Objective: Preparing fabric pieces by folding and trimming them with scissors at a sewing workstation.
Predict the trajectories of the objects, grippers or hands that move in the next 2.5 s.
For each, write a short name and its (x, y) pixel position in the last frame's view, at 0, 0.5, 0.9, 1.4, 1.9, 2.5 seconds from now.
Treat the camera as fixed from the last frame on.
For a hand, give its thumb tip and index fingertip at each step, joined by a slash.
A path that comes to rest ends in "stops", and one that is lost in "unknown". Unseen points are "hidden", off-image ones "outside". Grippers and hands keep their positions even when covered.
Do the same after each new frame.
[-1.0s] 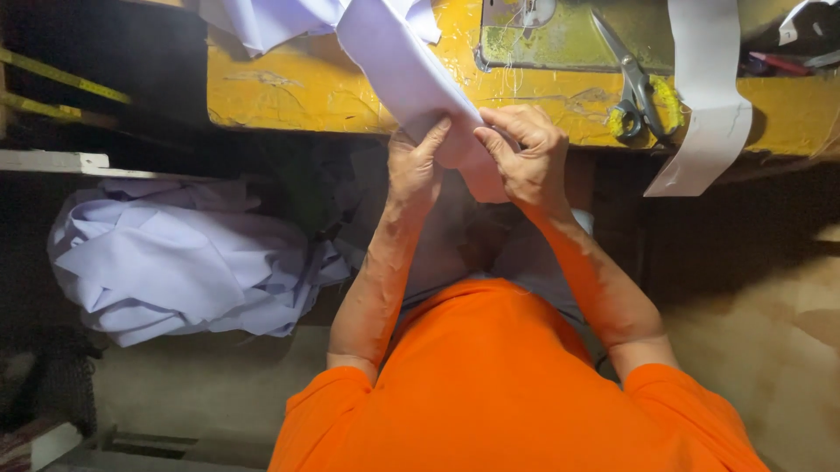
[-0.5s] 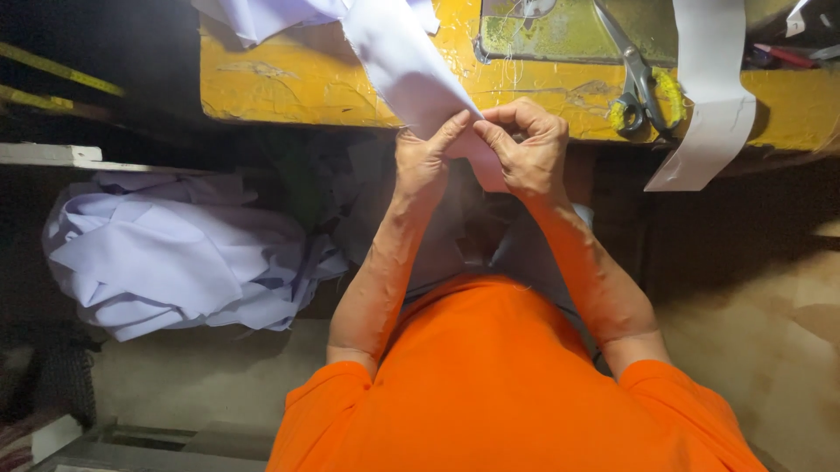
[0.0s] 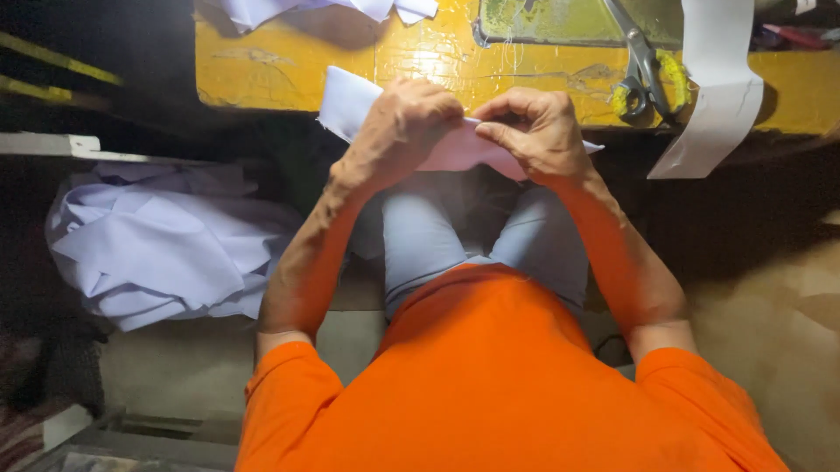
folded white fabric strip: (457, 142) (453, 138) (458, 139) (464, 148) (462, 153) (498, 107)
left hand: (456, 121)/(453, 125) (446, 108)/(440, 121) (456, 115)/(454, 126) (461, 118)/(453, 133) (462, 113)/(457, 126) (456, 70)/(433, 75)
right hand: (472, 129)/(474, 118) (484, 127)/(489, 127) (499, 123)/(503, 106) (496, 130)/(498, 131) (497, 143)/(501, 125) (567, 75)/(598, 89)

